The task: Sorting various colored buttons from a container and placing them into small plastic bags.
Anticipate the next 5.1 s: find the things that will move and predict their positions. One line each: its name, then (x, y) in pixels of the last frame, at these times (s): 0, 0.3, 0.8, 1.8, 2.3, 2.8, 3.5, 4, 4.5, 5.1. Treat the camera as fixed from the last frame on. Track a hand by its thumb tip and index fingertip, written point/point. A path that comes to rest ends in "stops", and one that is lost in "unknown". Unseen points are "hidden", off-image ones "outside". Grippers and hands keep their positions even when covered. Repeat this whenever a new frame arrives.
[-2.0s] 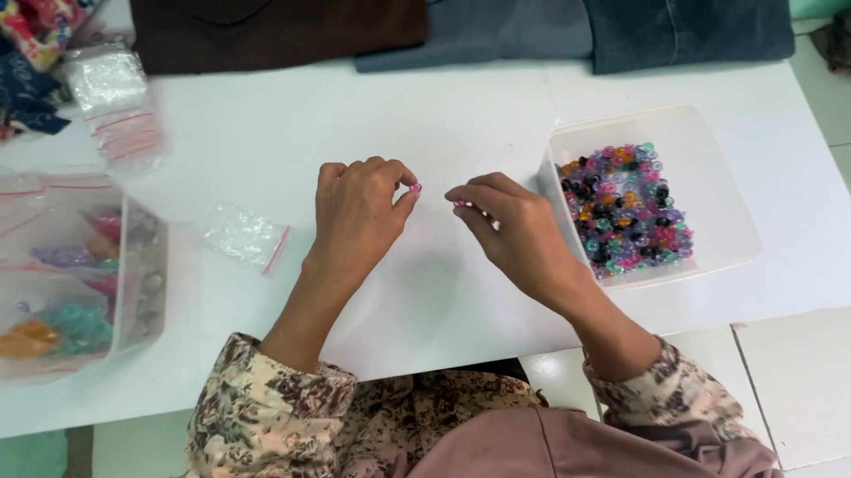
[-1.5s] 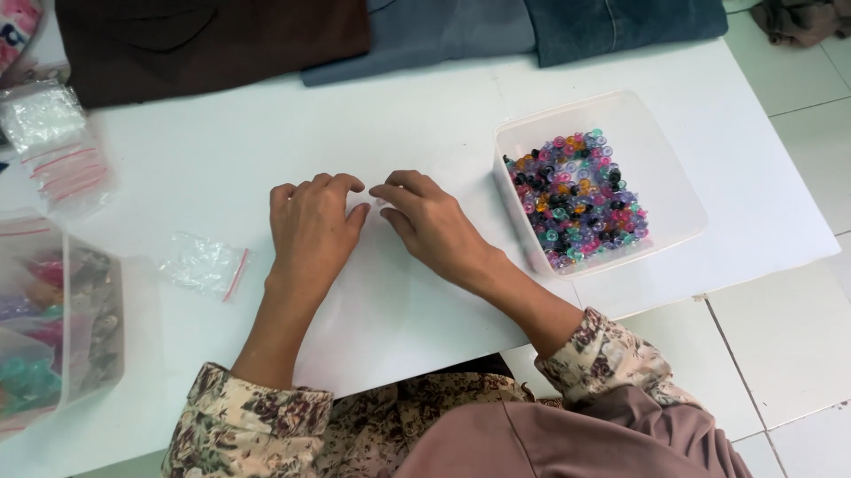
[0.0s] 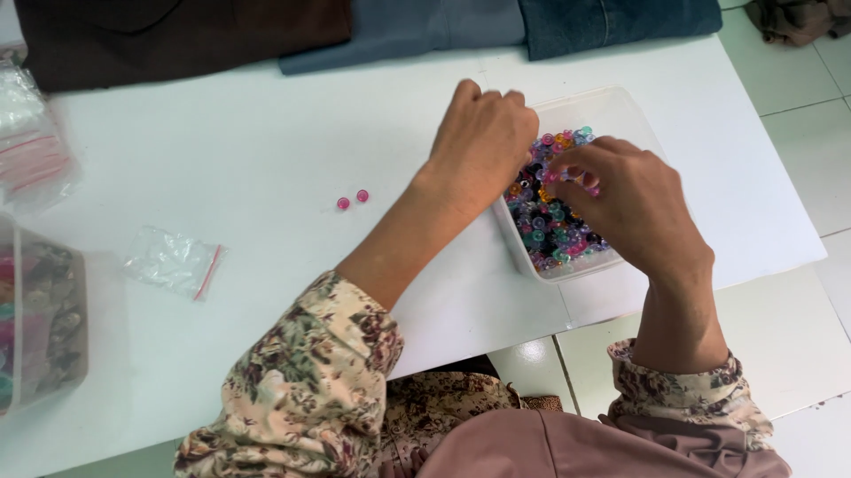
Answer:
pink button: hidden (389, 194) (356, 227) stops
pink button: (548, 177) (459, 194) (374, 219) (368, 224) stops
pink button: hidden hidden hidden hidden hidden (355, 243) (364, 261) stops
left hand: (527, 155)/(514, 144) (392, 199)/(380, 195) (354, 230)/(347, 222) (538, 161)/(540, 171) (532, 148)/(533, 156) (355, 253)/(353, 240) (359, 268)/(356, 250) stops
right hand: (552, 185)/(548, 175) (455, 205)/(461, 186) (380, 225)/(376, 210) (552, 215)/(546, 207) (566, 184)/(556, 170) (418, 246)/(404, 247) (386, 256)/(376, 251) (568, 206)/(562, 189) (546, 141)/(577, 161) (391, 265)/(390, 252)

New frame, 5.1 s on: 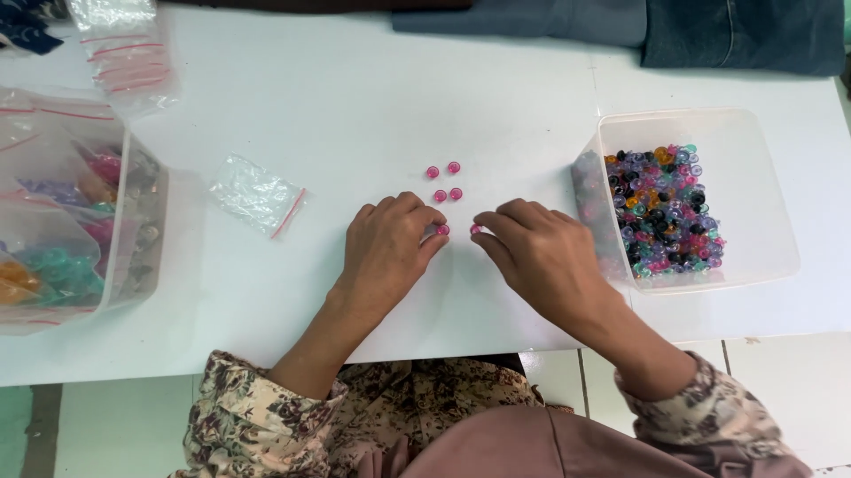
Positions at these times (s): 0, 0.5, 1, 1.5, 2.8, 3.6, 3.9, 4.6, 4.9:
pink button: (475, 230) (466, 225) (458, 220) stops
pink button: hidden hidden hidden hidden hidden hidden hidden (525, 191) (451, 253)
left hand: (440, 237)/(438, 219) (508, 220)/(505, 197) (639, 215)/(650, 229) (633, 195)/(635, 209) (431, 138)/(429, 126) (628, 162)/(628, 171) (629, 155)/(629, 169) (529, 201)/(527, 202) (446, 267)/(444, 259)
right hand: (482, 235)/(482, 221) (568, 224)/(561, 207) (677, 243)/(674, 247) (652, 239)/(661, 237) (473, 157)/(472, 142) (656, 187)/(650, 181) (661, 184)/(659, 180) (663, 160)/(670, 160) (554, 243)/(554, 233)

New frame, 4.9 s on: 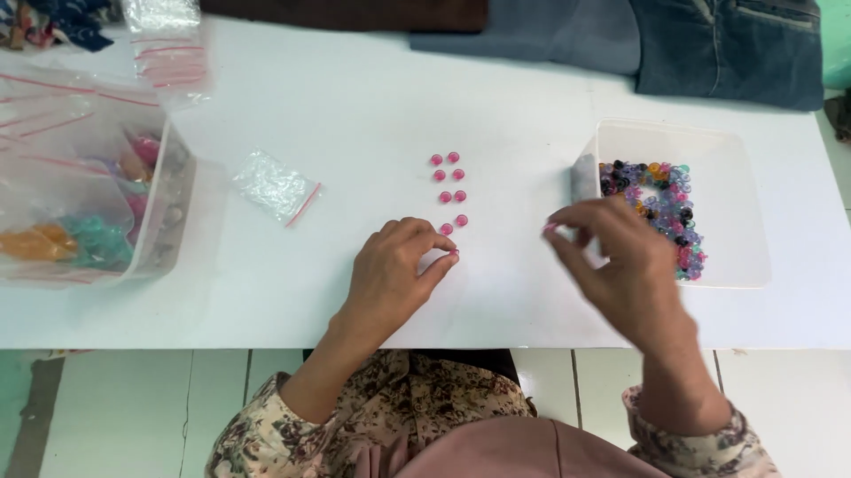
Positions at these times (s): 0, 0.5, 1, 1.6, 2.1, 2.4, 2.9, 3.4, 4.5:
small clear zip bag: (278, 186) (278, 186) (277, 185) (442, 111) (435, 125) (437, 132) (431, 142) (411, 133) (421, 148)
pink button: (453, 157) (453, 157) (453, 157) (453, 157) (453, 157) hidden hidden hidden (444, 141)
pink button: (549, 228) hidden hidden (471, 240) stops
left hand: (450, 259)/(449, 251) (433, 262)/(429, 250) (291, 227)/(287, 221) (416, 119)/(415, 123) (430, 139)/(416, 138) (451, 159)/(442, 82) (451, 170)/(451, 117) (429, 150)/(424, 109) (443, 173)/(438, 123)
right hand: (551, 235)/(551, 226) (467, 250)/(466, 233) (332, 225)/(327, 212) (454, 125)/(461, 93) (436, 152)/(448, 133) (441, 150)/(443, 146) (446, 151)/(439, 148) (449, 153)/(454, 144) (452, 135)/(448, 123)

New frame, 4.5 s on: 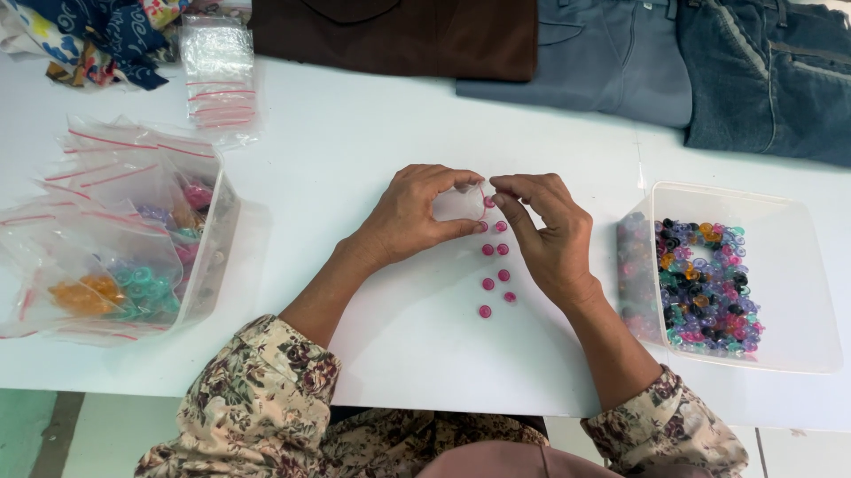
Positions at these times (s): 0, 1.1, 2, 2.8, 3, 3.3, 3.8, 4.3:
small clear zip bag: (461, 202) (457, 202) (431, 171) (456, 206) (456, 209) (434, 183) (431, 176) (452, 214)
pink button: (487, 250) (487, 250) (485, 251) (479, 208) hidden hidden hidden hidden
pink button: (503, 248) (503, 248) (501, 250) (495, 216) (493, 207) hidden hidden hidden
pink button: (488, 284) (488, 284) (488, 284) (488, 284) (488, 284) (488, 284) (483, 274) (472, 218)
left hand: (485, 231)/(481, 180) (476, 226)/(473, 180) (451, 194)/(443, 148) (474, 229)/(474, 181) (475, 233)/(474, 184) (460, 207)/(454, 156) (452, 199)/(448, 152) (474, 240)/(476, 188)
right hand: (497, 196)/(494, 184) (496, 202)/(494, 186) (492, 264)/(481, 243) (490, 212)/(486, 193) (485, 215)/(483, 191) (493, 241)/(487, 226) (489, 274)/(479, 278) (490, 226)/(485, 205)

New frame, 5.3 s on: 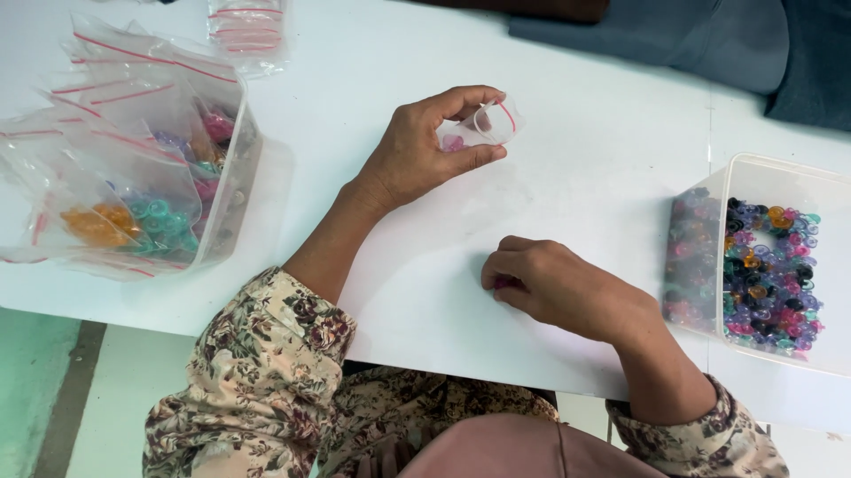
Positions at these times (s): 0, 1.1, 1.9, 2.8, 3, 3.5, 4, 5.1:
small clear zip bag: (479, 127) (513, 174) (545, 150) (532, 167) (530, 169) (519, 168) (480, 187) (172, 140)
left hand: (500, 155)/(501, 104) (538, 205)/(520, 146) (531, 198)/(524, 169) (526, 177)/(515, 171) (524, 182)/(515, 178) (526, 168)/(523, 160) (342, 123)/(344, 116) (188, 230)/(159, 204)
right hand: (502, 291)/(499, 299) (550, 176)/(562, 139) (535, 171)/(539, 159) (554, 156)/(553, 165) (566, 149)/(557, 155) (502, 184)/(515, 169) (492, 195)/(486, 194) (171, 146)/(131, 49)

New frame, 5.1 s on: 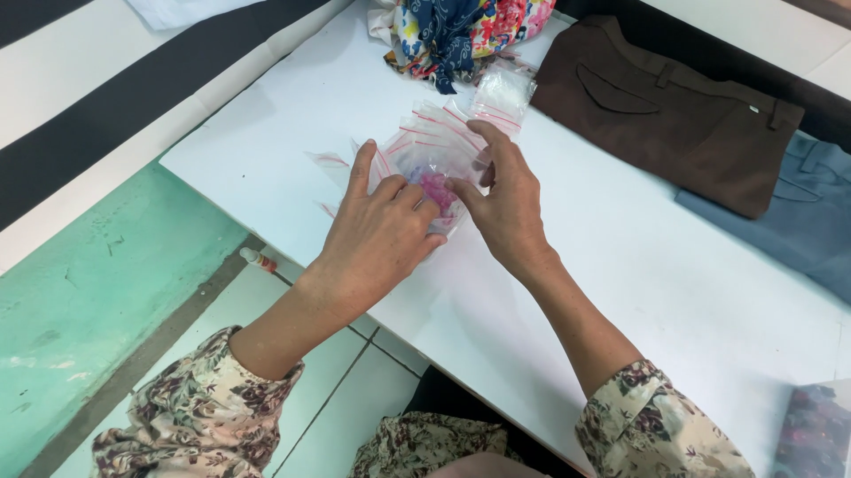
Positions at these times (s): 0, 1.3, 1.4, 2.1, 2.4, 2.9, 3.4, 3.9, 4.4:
translucent purple button: hidden hidden hidden hidden hidden hidden (777, 352) (663, 318) hidden
translucent purple button: hidden hidden hidden hidden hidden hidden outside (684, 329) hidden
left hand: (439, 238)/(426, 213) outside outside (831, 423)/(828, 426) outside (850, 439)/outside (763, 355)/(776, 344) (653, 319)/(661, 306) (777, 347)/(791, 337)
right hand: (454, 182)/(476, 124) outside outside outside outside outside outside (697, 339)/(690, 324) outside

